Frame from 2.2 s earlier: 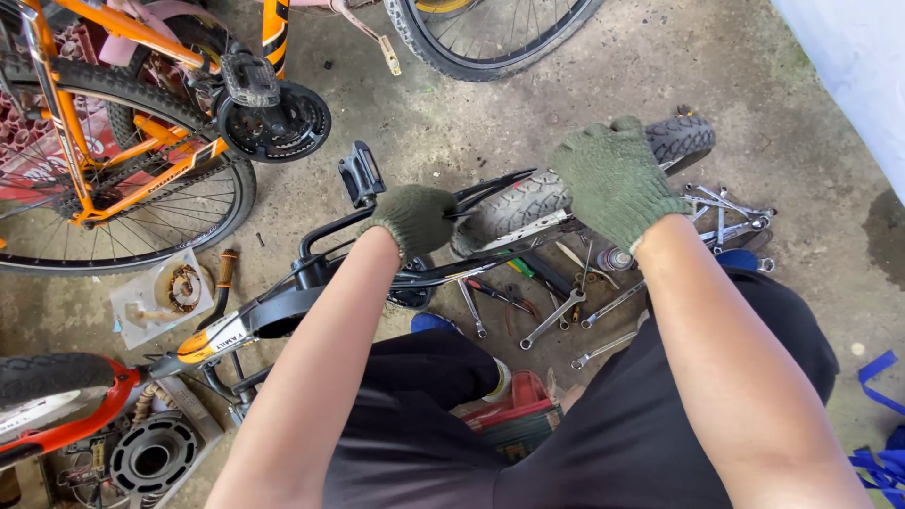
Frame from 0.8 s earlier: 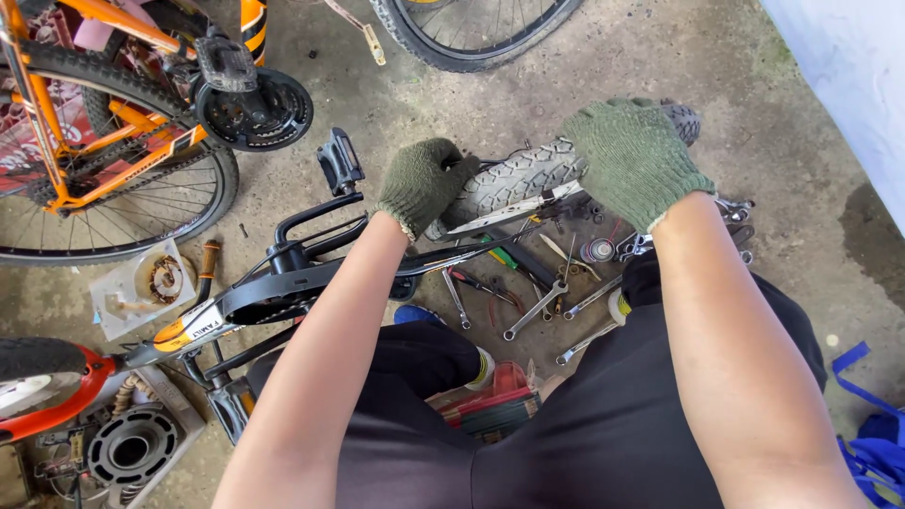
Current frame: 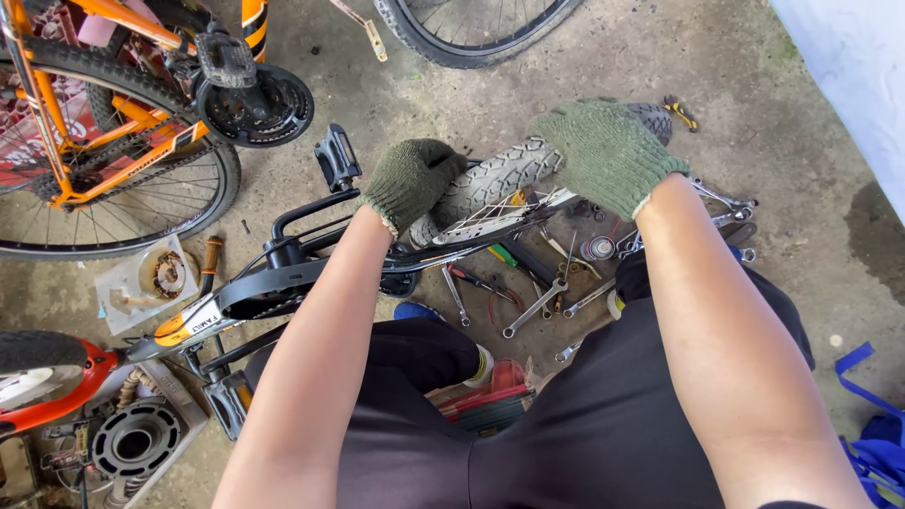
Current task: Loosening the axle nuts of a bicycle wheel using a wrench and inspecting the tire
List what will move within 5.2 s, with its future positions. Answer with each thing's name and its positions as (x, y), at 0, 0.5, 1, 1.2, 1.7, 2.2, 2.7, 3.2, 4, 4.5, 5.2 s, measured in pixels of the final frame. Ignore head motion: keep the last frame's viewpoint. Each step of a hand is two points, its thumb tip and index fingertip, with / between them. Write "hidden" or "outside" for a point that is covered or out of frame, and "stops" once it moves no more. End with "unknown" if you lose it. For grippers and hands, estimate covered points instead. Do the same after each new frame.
small bicycle wheel with grey tire and white rim: (537, 173) (541, 168) (538, 163) (538, 164) (527, 167) (522, 167) (531, 168) (529, 174) (531, 158) (525, 170) (524, 159)
small black and orange bicycle: (279, 283) (279, 283) (279, 283) (279, 283) (279, 283) (279, 283) (279, 283) (279, 283) (295, 270) (296, 256) (377, 245)
thin black brake cable: (445, 160) (450, 164) (462, 150) (462, 151) (457, 142) (451, 149) (448, 165) (464, 138) (464, 138) (464, 138) (432, 183)
left hand: (456, 168)/(457, 167) (452, 170)/(459, 170) (455, 164)/(457, 165) (454, 162)/(456, 161) (447, 148)/(447, 151) (441, 156)/(444, 155) (440, 173)/(445, 172) (444, 179)/(436, 146) (448, 207)/(449, 179) (447, 109)/(459, 111) (488, 151)/(487, 154)
right hand: (534, 182)/(542, 136) (534, 175)/(522, 134) (523, 176)/(505, 132) (514, 175)/(508, 132) (491, 196)/(493, 145) (495, 195)/(485, 145) (536, 179)/(529, 124) (492, 192)/(497, 141) (630, 96)/(643, 103) (618, 81)/(611, 91) (600, 76)/(603, 100)

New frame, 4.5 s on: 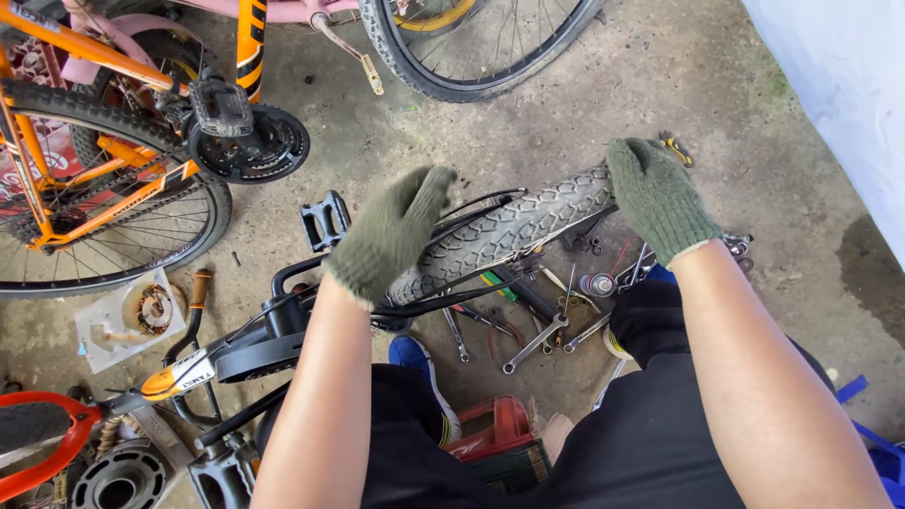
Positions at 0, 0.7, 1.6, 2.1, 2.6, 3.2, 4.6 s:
small bicycle wheel with grey tire and white rim: (523, 226) (523, 219) (538, 221) (557, 215) (557, 252) (529, 242) (545, 224)
small black and orange bicycle: (280, 339) (369, 301) (385, 305) (269, 346) stops
thin black brake cable: (474, 202) (426, 236) (480, 208) (394, 235) (394, 235) (394, 235) hidden
left hand: (446, 185)/(458, 180) (484, 202)/(482, 203) (475, 216)/(489, 195) (552, 252)/(532, 190) (512, 275)/(500, 242) (507, 272)/(506, 218) (492, 255)/(506, 197)
right hand: (621, 143)/(613, 150) (604, 140)/(605, 160) (605, 139)/(610, 173) (597, 131)/(606, 151) (593, 177)/(633, 156) (608, 192)/(612, 185) (669, 157)/(650, 166)

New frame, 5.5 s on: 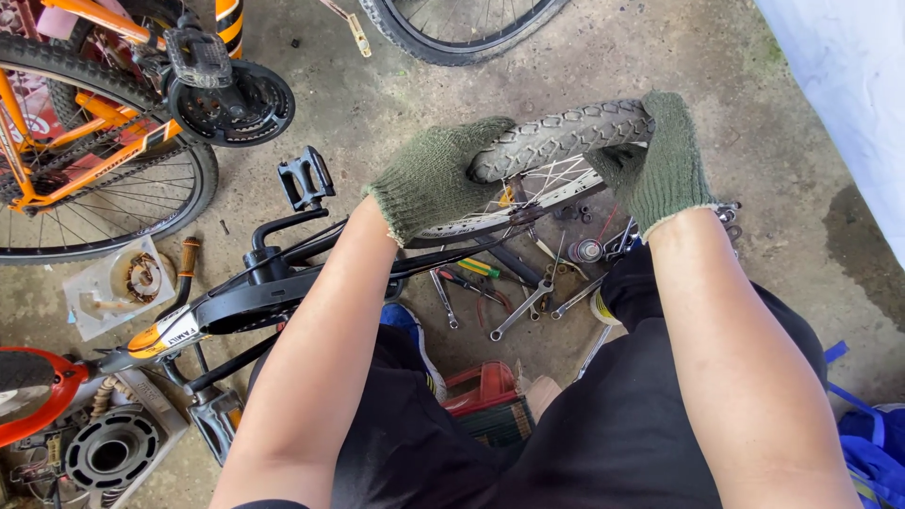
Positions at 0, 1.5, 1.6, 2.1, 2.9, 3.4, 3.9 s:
small bicycle wheel with grey tire and white rim: (544, 158) (529, 171) (526, 170) (538, 146) (545, 128) (529, 134) (500, 134)
left hand: (495, 184)/(513, 133) (441, 226)/(457, 170) (449, 230)/(460, 171) (494, 186)/(483, 124) (484, 174)/(494, 116) (479, 170)/(485, 123) (458, 182)/(471, 145)
right hand: (657, 96)/(634, 108) (604, 105)/(586, 126) (617, 123)/(566, 135) (592, 105)/(611, 104) (510, 194)/(501, 186) (495, 207)/(477, 192) (582, 127)/(568, 88)

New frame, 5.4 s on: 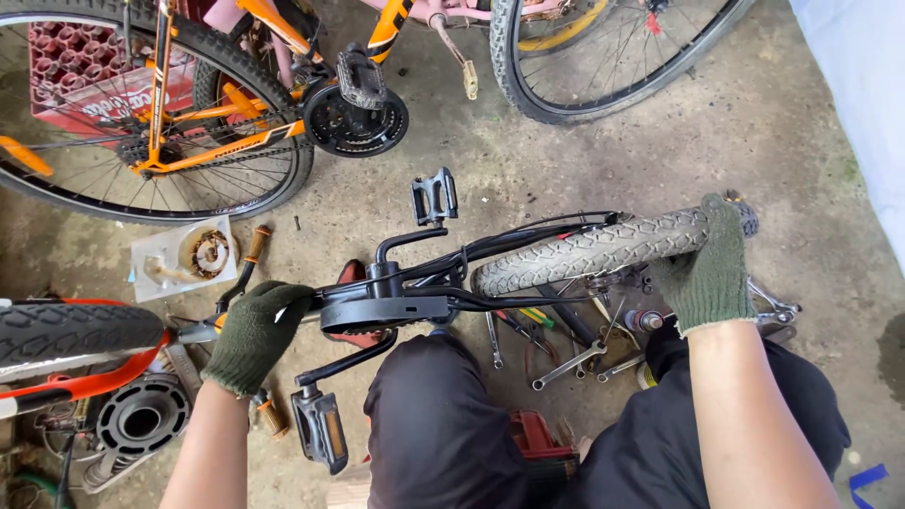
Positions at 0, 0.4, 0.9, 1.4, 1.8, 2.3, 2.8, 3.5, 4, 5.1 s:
thin black brake cable: (332, 288) (374, 277) (438, 253) (384, 236) (369, 240) (347, 266) (348, 278) (333, 286) (337, 283) (317, 297)
left hand: (296, 310)/(310, 294) (354, 266)/(355, 242) (427, 260)/(418, 261) (361, 253)/(372, 242) (317, 252)/(330, 228) (302, 306)/(309, 297) (278, 318)/(280, 304) (239, 337)/(240, 332) (298, 309)/(291, 284) (254, 336)/(245, 342)
right hand: (715, 202)/(694, 205) (710, 205)/(697, 202) (708, 201)/(686, 201) (703, 203)/(690, 208) (702, 202)/(692, 209) (704, 199)/(684, 208) (700, 202)/(684, 207) (708, 205)/(692, 203) (698, 204)/(691, 213) (696, 207)/(687, 211)

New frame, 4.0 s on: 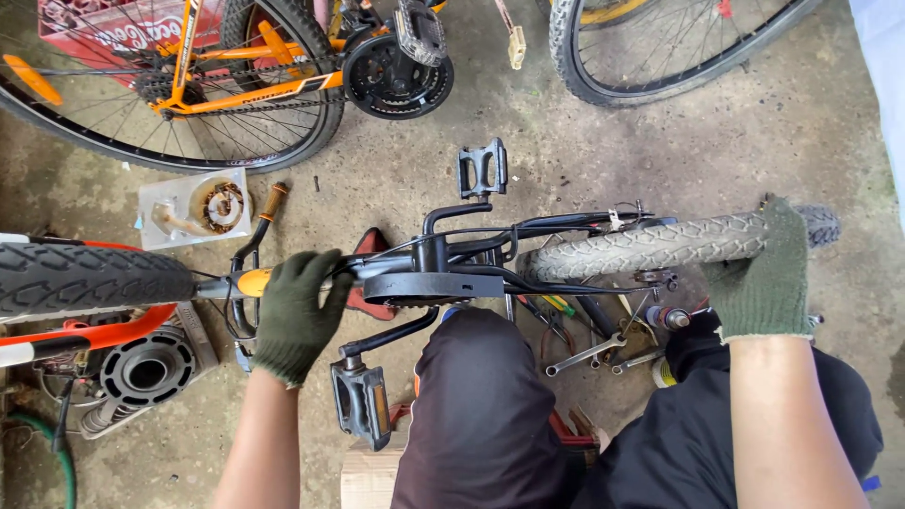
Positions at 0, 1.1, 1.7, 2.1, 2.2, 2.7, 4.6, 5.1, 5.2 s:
thin black brake cable: (375, 254) (344, 267) (330, 267) (353, 258) stops
left hand: (335, 278)/(330, 251) (280, 301)/(269, 307) (293, 317)/(285, 308) (641, 308)/(645, 211) (663, 303)/(669, 206) (667, 265)/(662, 205) (617, 122)/(605, 107) (674, 178)/(660, 150) (705, 231)/(697, 174)
right hand: (775, 207)/(763, 215) (772, 209)/(758, 213) (772, 209)/(751, 208) (780, 196)/(746, 197) (776, 196)/(743, 196) (765, 201)/(731, 199) unknown

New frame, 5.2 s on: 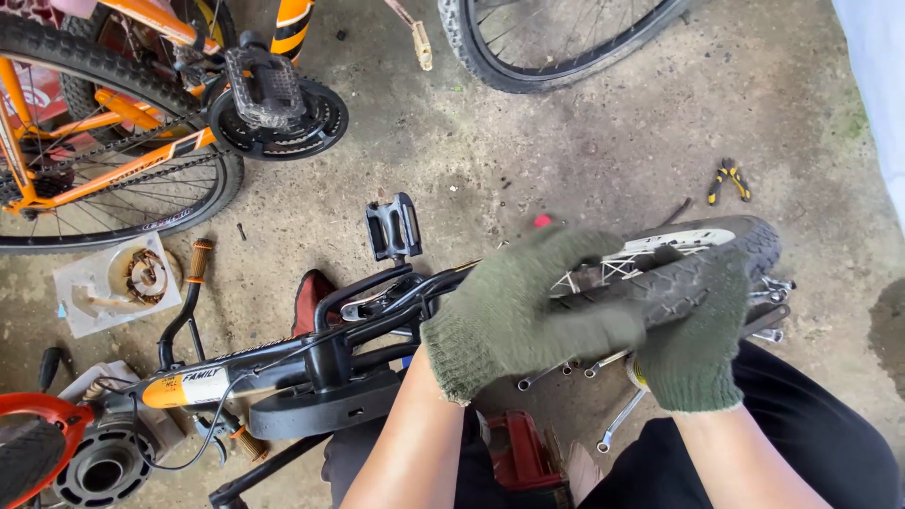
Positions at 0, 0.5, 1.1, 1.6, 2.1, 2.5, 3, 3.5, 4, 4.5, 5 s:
small bicycle wheel with grey tire and white rim: hidden (629, 273) (610, 251) (598, 259) (575, 251) (575, 251) (575, 251) (575, 251) (575, 251) (598, 253) (595, 259)
small black and orange bicycle: hidden (315, 392) (293, 332) (282, 331) (271, 339) (274, 339) (273, 342) (273, 339) (272, 352) (278, 339) (268, 343)
left hand: (624, 326)/(606, 238) (581, 340)/(591, 273) (546, 320)/(566, 259) (568, 358)/(562, 272) (436, 273)/(450, 251) (419, 274)/(430, 261) (424, 277)/(424, 271) (426, 279)/(425, 273) (447, 299)/(467, 277) (542, 361)/(524, 296) (550, 368)/(546, 286)

